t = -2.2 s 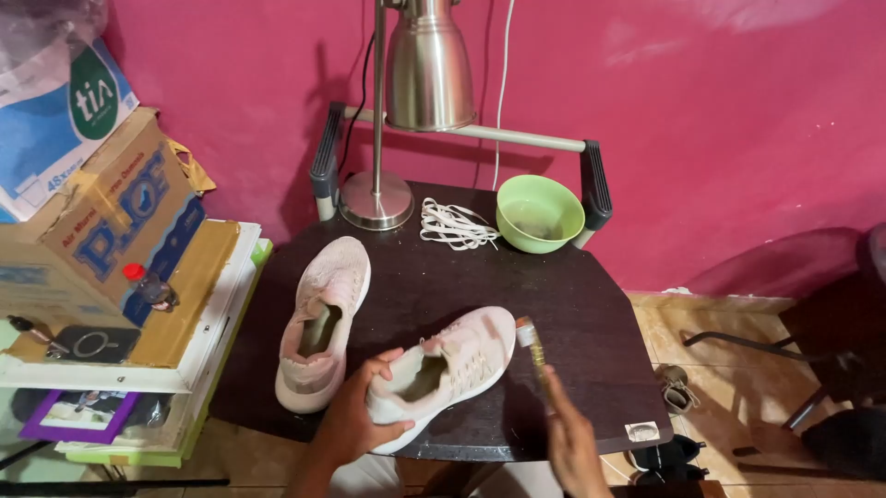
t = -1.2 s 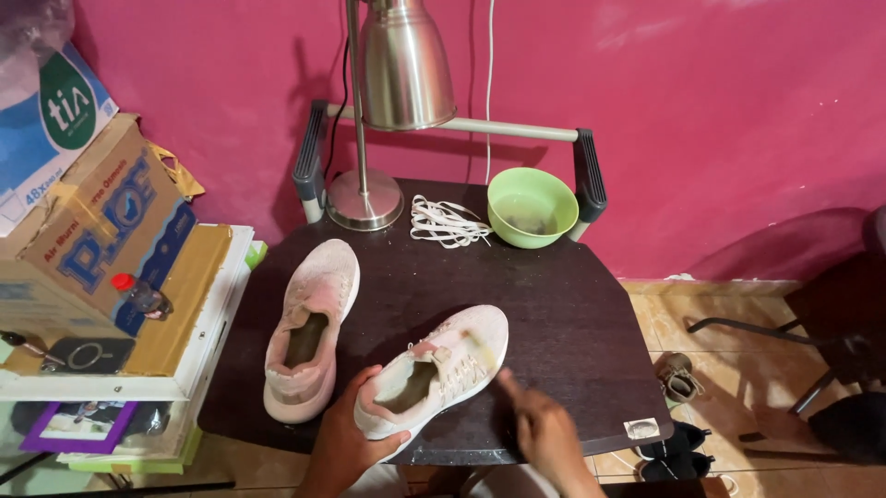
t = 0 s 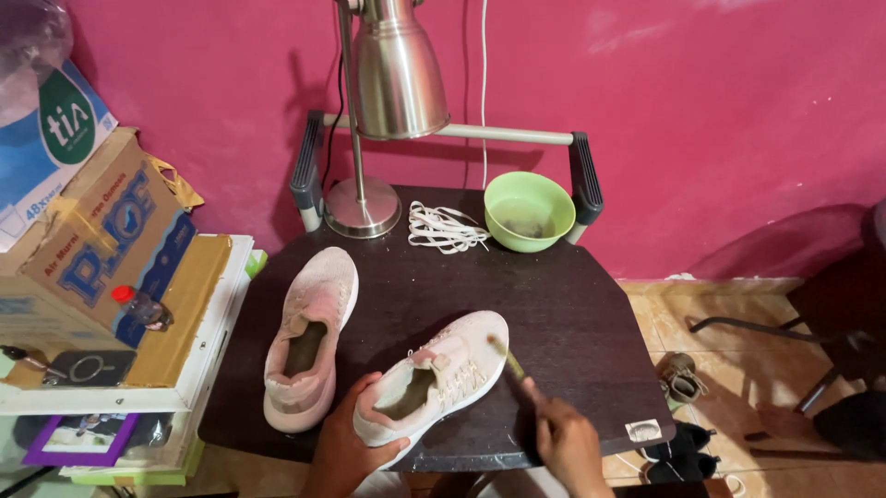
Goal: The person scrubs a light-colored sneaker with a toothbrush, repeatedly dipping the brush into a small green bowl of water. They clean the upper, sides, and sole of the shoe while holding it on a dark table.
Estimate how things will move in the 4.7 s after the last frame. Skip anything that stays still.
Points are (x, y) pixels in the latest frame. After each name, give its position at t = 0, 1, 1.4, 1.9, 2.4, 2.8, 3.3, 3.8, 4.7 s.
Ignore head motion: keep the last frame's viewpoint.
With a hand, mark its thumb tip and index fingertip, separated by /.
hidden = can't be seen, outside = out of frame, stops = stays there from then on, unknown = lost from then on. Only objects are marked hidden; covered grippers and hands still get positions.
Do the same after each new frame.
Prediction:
pale pink sneaker: (435, 380) (436, 388) (441, 391) (442, 397) (451, 403) (445, 400) (431, 404) stops
yellow toothbrush: (512, 362) (507, 375) (525, 352) (494, 373) (483, 376) (518, 363) (485, 386) (475, 385) (452, 403)
left hand: (406, 444)/(379, 377) (398, 430)/(380, 374) (404, 449)/(383, 397) (375, 437)/(396, 424) (396, 468)/(410, 445) (392, 454)/(399, 438) (402, 465)/(376, 417) (396, 462)/(372, 411) (398, 461)/(365, 404)
right hand: (546, 419)/(529, 378) (544, 416)/(526, 386) (544, 405)/(536, 368) (527, 422)/(507, 384) (523, 430)/(501, 391) (538, 413)/(525, 378) (519, 434)/(498, 398) (515, 429)/(491, 402) (480, 454)/(464, 416)

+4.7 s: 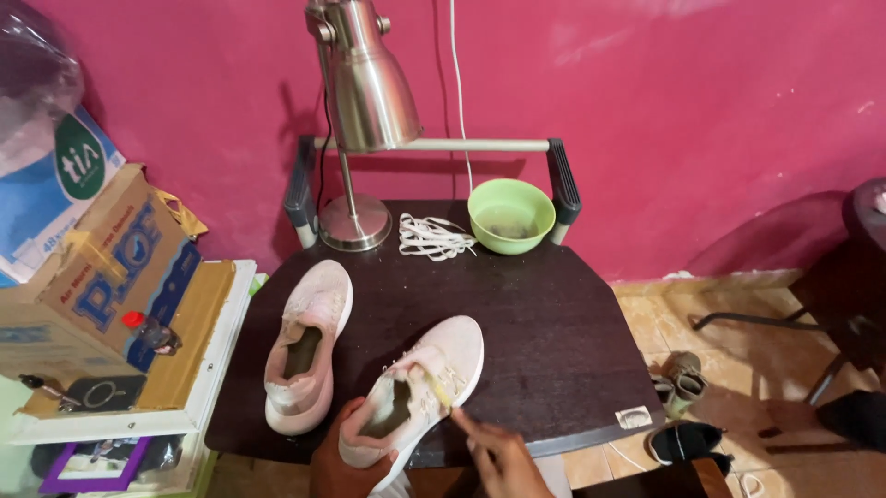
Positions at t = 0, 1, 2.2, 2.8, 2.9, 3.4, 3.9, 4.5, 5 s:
pale pink sneaker: (418, 396) (418, 392) (416, 395) (409, 404) (408, 405) (402, 405) (408, 411) (425, 410) (431, 416)
yellow toothbrush: (442, 394) (459, 389) (504, 340) (508, 375) (501, 386) (518, 352) (512, 357) (471, 372) (478, 374)
left hand: (394, 454)/(360, 402) (396, 454)/(363, 402) (391, 452)/(361, 401) (369, 440)/(351, 398) (369, 445)/(352, 402) (356, 443)/(343, 403) (369, 456)/(350, 415) (372, 478)/(386, 456) outside/(397, 469)
right hand: (470, 441)/(453, 406) (498, 428)/(469, 396) (529, 384)/(517, 354) (543, 401)/(548, 422) (537, 409)/(521, 417) (549, 382)/(533, 362) (544, 392)/(526, 368) (507, 430)/(486, 386) (520, 423)/(490, 390)

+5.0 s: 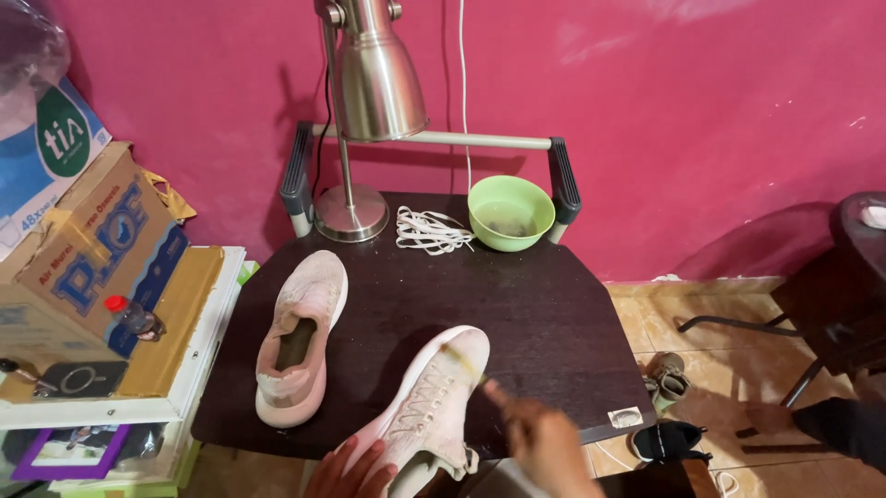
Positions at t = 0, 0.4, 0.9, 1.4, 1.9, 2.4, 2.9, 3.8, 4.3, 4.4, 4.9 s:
pale pink sneaker: (426, 412) (432, 418) (434, 415) (427, 416) (408, 405) (400, 409) (409, 400) (409, 394) (405, 394) (414, 407) (410, 406)
yellow toothbrush: (475, 372) (476, 394) (494, 374) (501, 374) (482, 356) (475, 359) (471, 375) (453, 399) (475, 377) (457, 402) (452, 402)
left hand: (380, 495)/(390, 465) outside/(398, 473) outside/(400, 473) (382, 487)/(394, 473) (380, 491)/(359, 441) (369, 476)/(349, 432) (375, 471)/(361, 432) (370, 463)/(359, 426) (373, 467)/(350, 419) (383, 460)/(356, 418) (377, 451)/(355, 414)
right hand: (516, 422)/(487, 388) (528, 444)/(493, 414) (519, 430)/(505, 389) (527, 432)/(518, 389) (516, 412)/(495, 374) (508, 406)/(489, 371) (504, 421)/(486, 387) (498, 432)/(470, 419) (506, 422)/(491, 390) (489, 440)/(471, 412) (496, 431)/(463, 405)

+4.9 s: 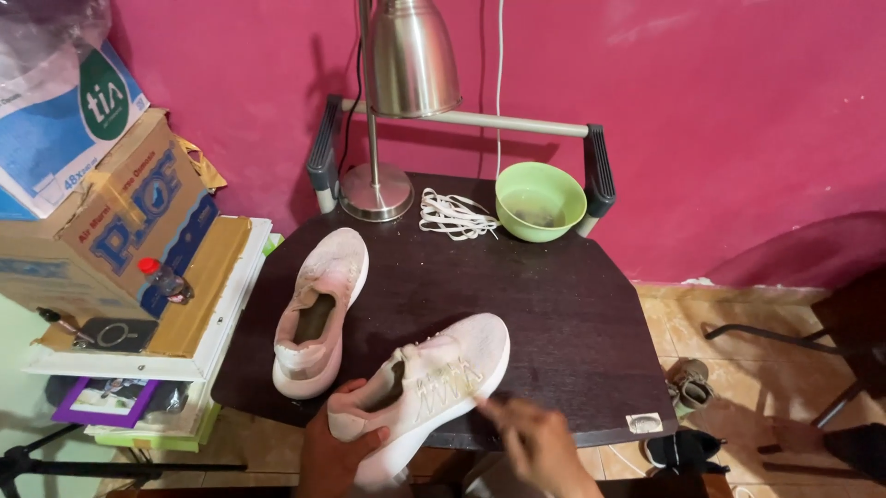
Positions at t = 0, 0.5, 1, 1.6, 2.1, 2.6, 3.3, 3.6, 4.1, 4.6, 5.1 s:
pale pink sneaker: (422, 390) (421, 392) (415, 391) (428, 391) (431, 375) (432, 373) (440, 372) (443, 375) (443, 377) (458, 370) (458, 369)
yellow toothbrush: (465, 390) (441, 376) (481, 352) (469, 385) (496, 360) (515, 362) (495, 374) (470, 384) (465, 385) (490, 369) (496, 386)
left hand: (387, 432)/(368, 393) (381, 427)/(365, 382) (381, 429)/(366, 386) (393, 438)/(376, 392) (401, 418)/(387, 380) (406, 423)/(385, 375) (452, 373)/(436, 309) (431, 361)/(427, 299) (424, 365)/(407, 298) (428, 378)/(423, 313) (466, 397)/(466, 341)
right hand: (508, 423)/(476, 395) (495, 398)/(463, 387) (520, 403)/(497, 369) (505, 432)/(480, 403) (526, 412)/(508, 375) (493, 404)/(538, 353) (498, 423)/(506, 379) (490, 444)/(481, 397) (491, 450)/(481, 402) (509, 427)/(499, 382) (519, 438)/(508, 403)

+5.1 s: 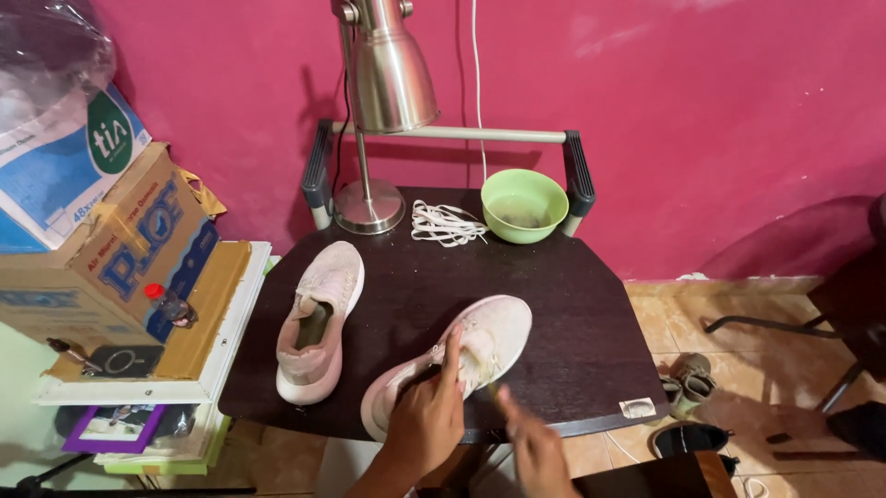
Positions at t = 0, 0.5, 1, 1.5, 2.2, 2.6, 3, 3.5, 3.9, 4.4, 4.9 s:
yellow toothbrush: (489, 376) (505, 367) (518, 355) (557, 334) (498, 371) (496, 363) (527, 357) (523, 363) (520, 363) (472, 412) (464, 431)
left hand: (460, 386)/(455, 332) (460, 380)/(445, 322) (455, 376)/(438, 321) (452, 375)/(444, 315) (453, 381)/(447, 316) (457, 384)/(452, 318) (471, 407)/(492, 372) (497, 459)/(504, 415) (415, 463)/(382, 370) (378, 420)/(414, 381) (389, 410)/(428, 366)
right hand: (513, 423)/(501, 392) (536, 416)/(521, 382) (542, 407)/(532, 371) (568, 390)/(566, 349) (520, 411)/(510, 380) (537, 404)/(527, 369) (548, 399)/(540, 373) (548, 412)/(538, 381) (542, 412)/(533, 381) (526, 457)/(493, 423) (496, 486)/(506, 497)

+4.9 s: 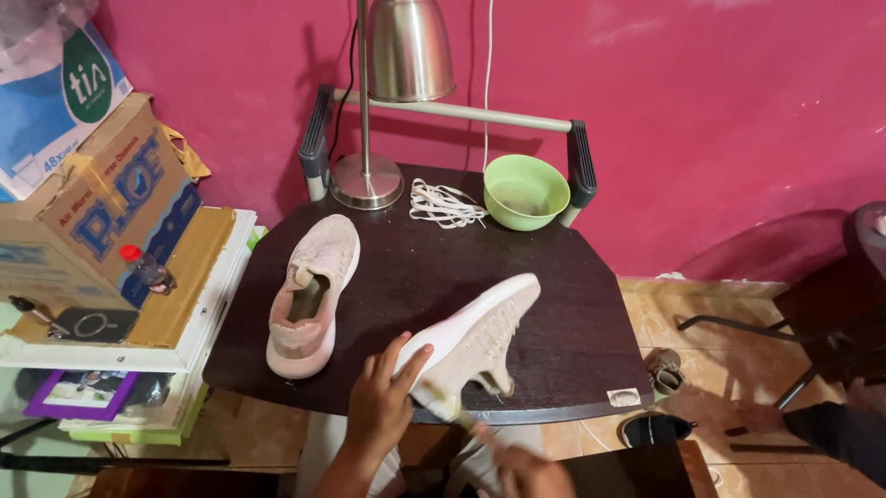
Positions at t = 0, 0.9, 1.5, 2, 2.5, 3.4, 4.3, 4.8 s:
yellow toothbrush: (457, 414) (482, 389) (465, 395) (497, 369) (491, 362) (483, 337) (482, 408) (459, 384)
left hand: (383, 389)/(427, 347) (386, 381)/(431, 344) (389, 376)/(434, 335) (388, 378)/(432, 334) (389, 389)/(425, 350) (385, 400)/(405, 371) stops
right hand: (486, 468)/(496, 480) (514, 443)/(496, 405) (510, 441)/(486, 409) (531, 423)/(517, 388) (507, 414)/(487, 389) (509, 397)/(487, 372) (496, 423)/(523, 459) (472, 440)/(471, 391)

